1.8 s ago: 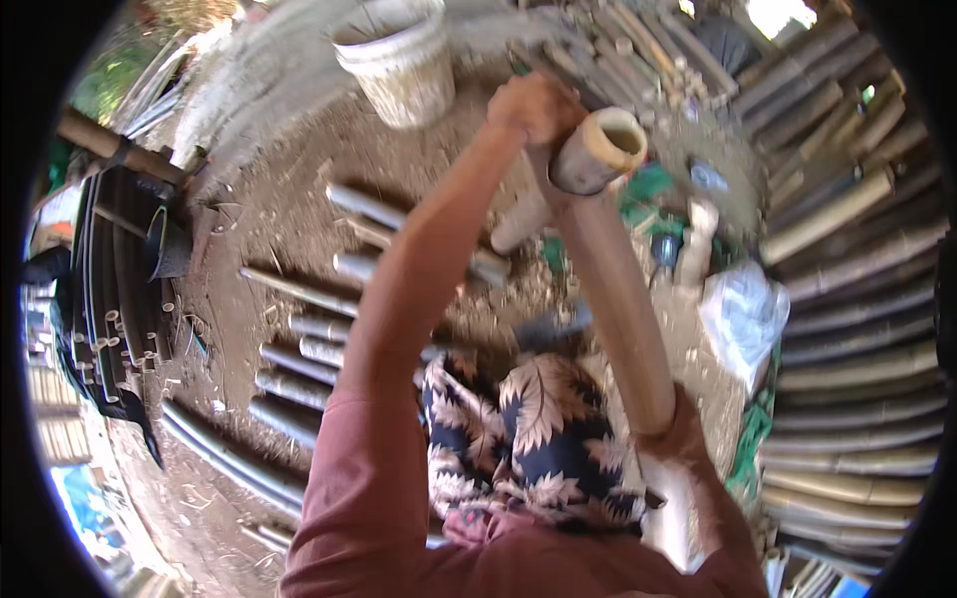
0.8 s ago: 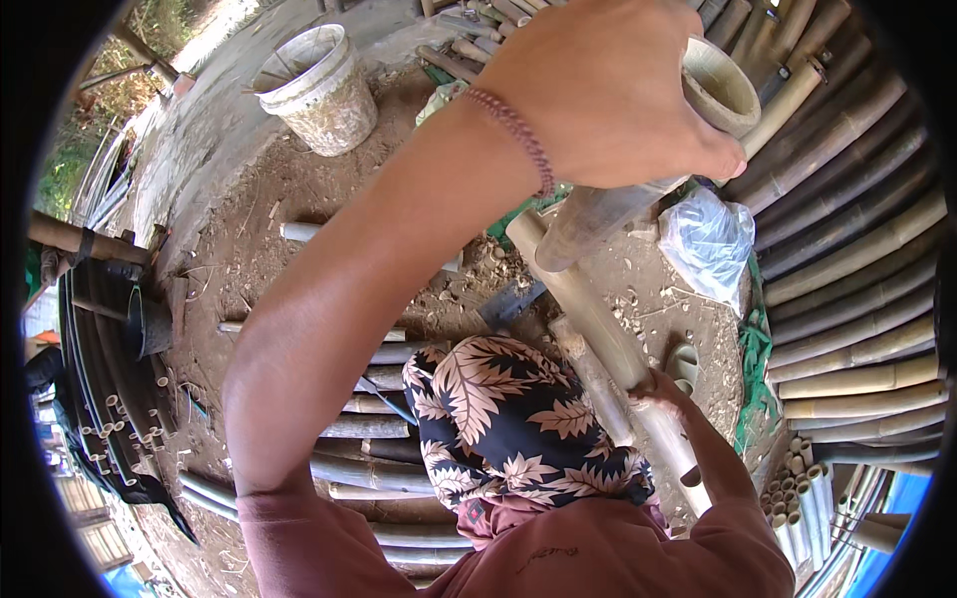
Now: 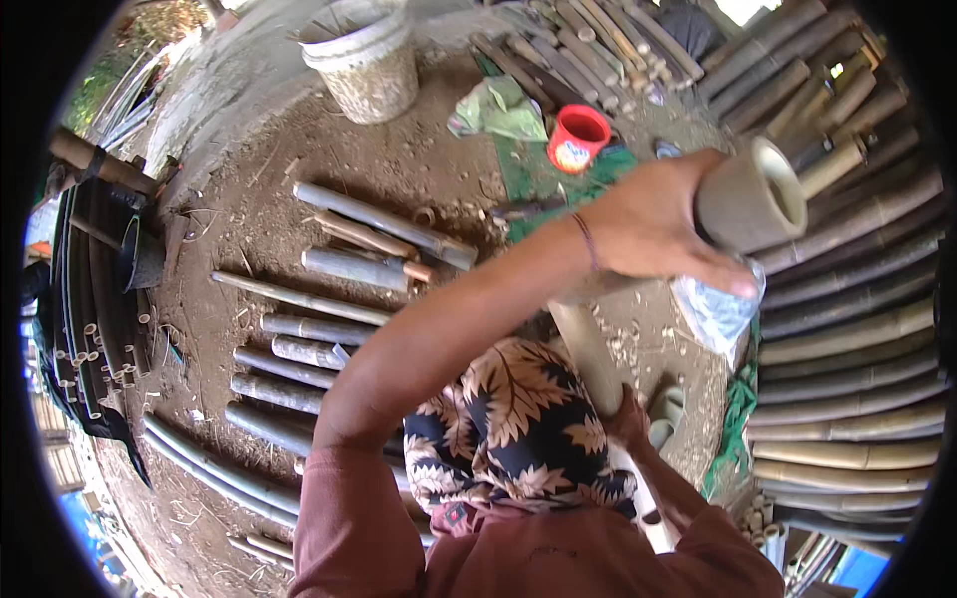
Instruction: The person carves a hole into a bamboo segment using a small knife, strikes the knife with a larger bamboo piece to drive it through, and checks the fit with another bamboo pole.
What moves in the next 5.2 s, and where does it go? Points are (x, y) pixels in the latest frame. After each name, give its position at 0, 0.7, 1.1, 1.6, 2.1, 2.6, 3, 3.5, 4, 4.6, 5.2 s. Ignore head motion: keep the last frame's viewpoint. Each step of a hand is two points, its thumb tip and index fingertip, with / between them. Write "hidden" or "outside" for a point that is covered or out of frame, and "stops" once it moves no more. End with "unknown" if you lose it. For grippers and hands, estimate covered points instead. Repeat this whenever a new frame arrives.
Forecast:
long pale bamboo pole with carved hole: (595, 366) (586, 340) (587, 345) (621, 340) (570, 332) (591, 344) (590, 350) (575, 347) (573, 348) (603, 413) (601, 430)
dark brown bamboo segment: (695, 224) (623, 224) (623, 224) (623, 224) (623, 224) (623, 224) (623, 224) (623, 224) (423, 180) hidden hidden
short pale worn bamboo piece: (539, 339) (539, 339) (539, 339) (539, 339) (552, 362) (624, 358) stops
left hand: (744, 306)/(739, 185) (571, 248)/(565, 241) (567, 255)/(566, 248) (600, 254)/(599, 251) (556, 337)/(575, 348) (557, 251)/(548, 235) (565, 257)/(565, 252) (595, 277)/(599, 218) (464, 150)/(412, 130) (365, 259)/(347, 250) (518, 365)/(528, 332)
right hand: (597, 417)/(627, 384) (606, 407)/(625, 379) (614, 413)/(632, 385) (631, 416)/(651, 391) (613, 415)/(632, 390) (611, 409)/(630, 384) (619, 420)/(639, 395) (628, 415)/(646, 391) (636, 427)/(655, 405) (605, 470)/(629, 447) (595, 481)/(628, 471)

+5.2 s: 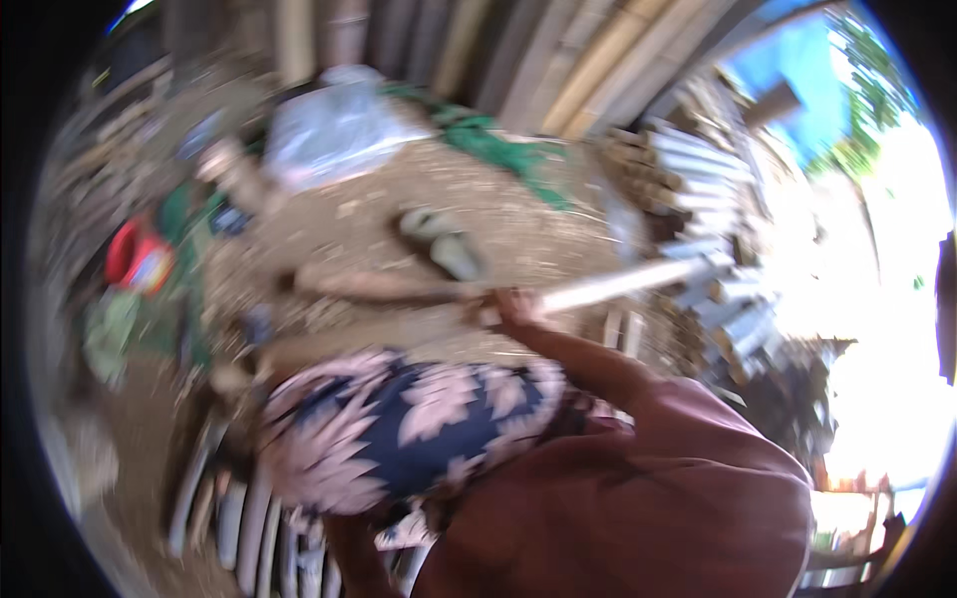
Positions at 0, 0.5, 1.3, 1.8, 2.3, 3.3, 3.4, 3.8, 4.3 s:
long pale bamboo pole with carved hole: (426, 324) (288, 354) stops
carving knife with dark handle: (178, 343) (178, 343) (187, 332) (166, 278) (224, 321) (260, 373) (242, 362) (245, 347) (267, 375)
left hand: (322, 408)/(289, 387) (290, 372)/(282, 372) (315, 358)/(298, 373) (283, 330)/(290, 329) (261, 339)/(267, 309) (284, 360)/(284, 353) (265, 345)/(269, 327) (271, 341)/(276, 322) (293, 368)/(296, 372)
right hand: (493, 334)/(495, 294) (508, 302)/(504, 276) (185, 335)/(198, 333) (189, 271)/(193, 275) (259, 303)/(251, 317) (300, 359)/(285, 355) (277, 323)/(268, 326) (279, 315)/(281, 315) (302, 380)/(293, 373)

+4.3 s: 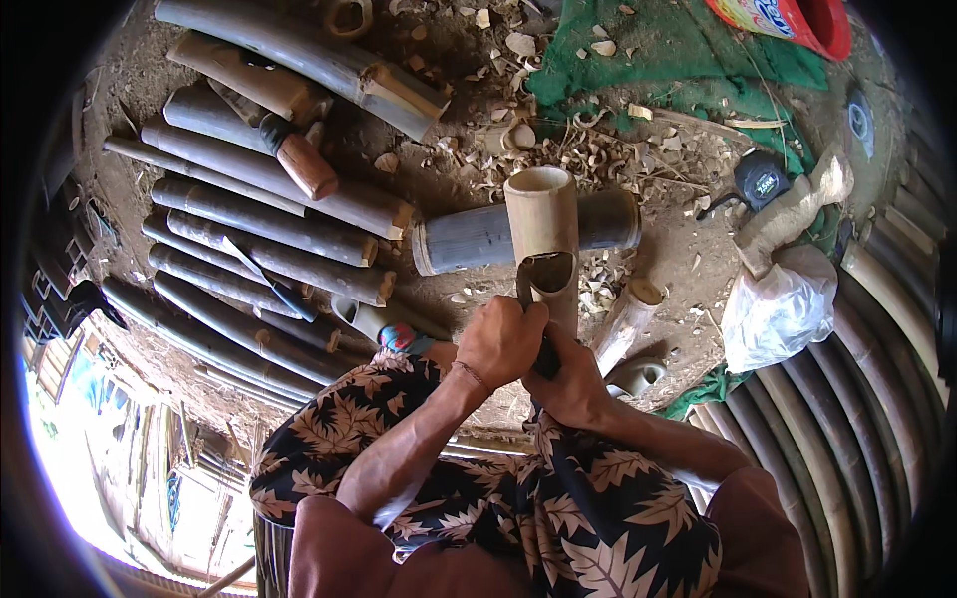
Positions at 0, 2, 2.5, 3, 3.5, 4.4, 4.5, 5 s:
carving knife with dark handle: (538, 329) (543, 328) (569, 297) (615, 247) (598, 370) (536, 357) (530, 356) (503, 350)
left hand: (539, 326)/(532, 321) (550, 324)/(551, 316) (586, 271)/(613, 304) (527, 266)/(569, 249) (587, 426)/(576, 365) (553, 278)/(555, 262) (529, 289)/(536, 275) (473, 379)/(476, 353)
right hand: (528, 371)/(533, 327) (549, 371)/(552, 319) (631, 313)/(630, 288) (574, 283)/(583, 279) (591, 340)/(580, 345) (593, 277)/(557, 264) (593, 280)/(551, 267) (515, 334)/(510, 339)

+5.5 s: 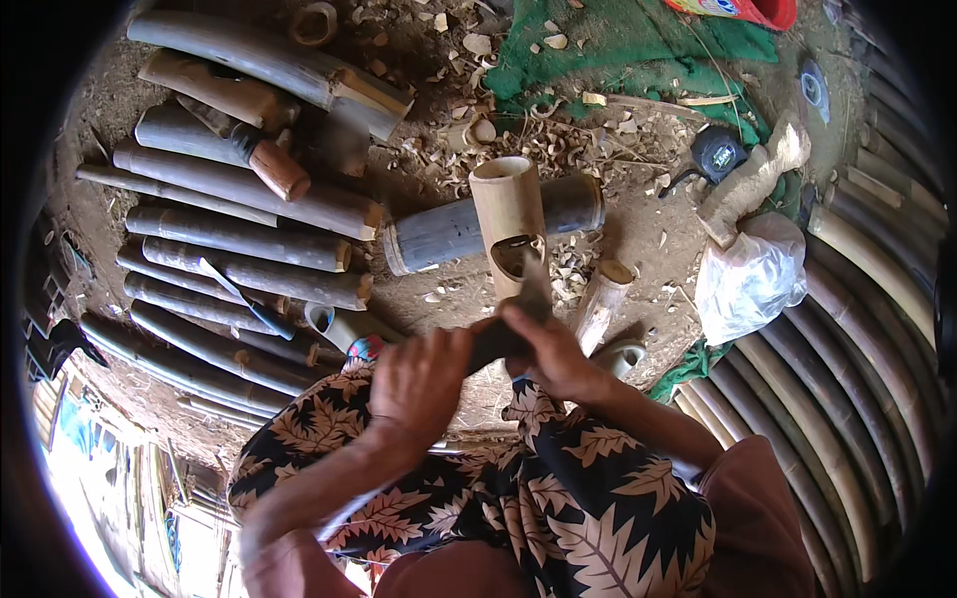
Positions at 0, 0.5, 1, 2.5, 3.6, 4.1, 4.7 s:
carving knife with dark handle: (501, 329) (535, 348) (487, 335) (482, 332) (464, 213) (459, 306) (540, 320)
left hand: (448, 363)/(451, 345) (484, 373)/(487, 360) (454, 371)/(450, 347) (446, 366)/(440, 349) (502, 244)/(491, 234) (424, 328)/(415, 315) (560, 356)/(543, 341)
right hand: (510, 307)/(491, 318) (531, 334)/(524, 339) (502, 313)/(488, 322) (505, 318)/(486, 321) (547, 246)/(504, 235) (490, 302)/(467, 304) (533, 302)/(542, 306)

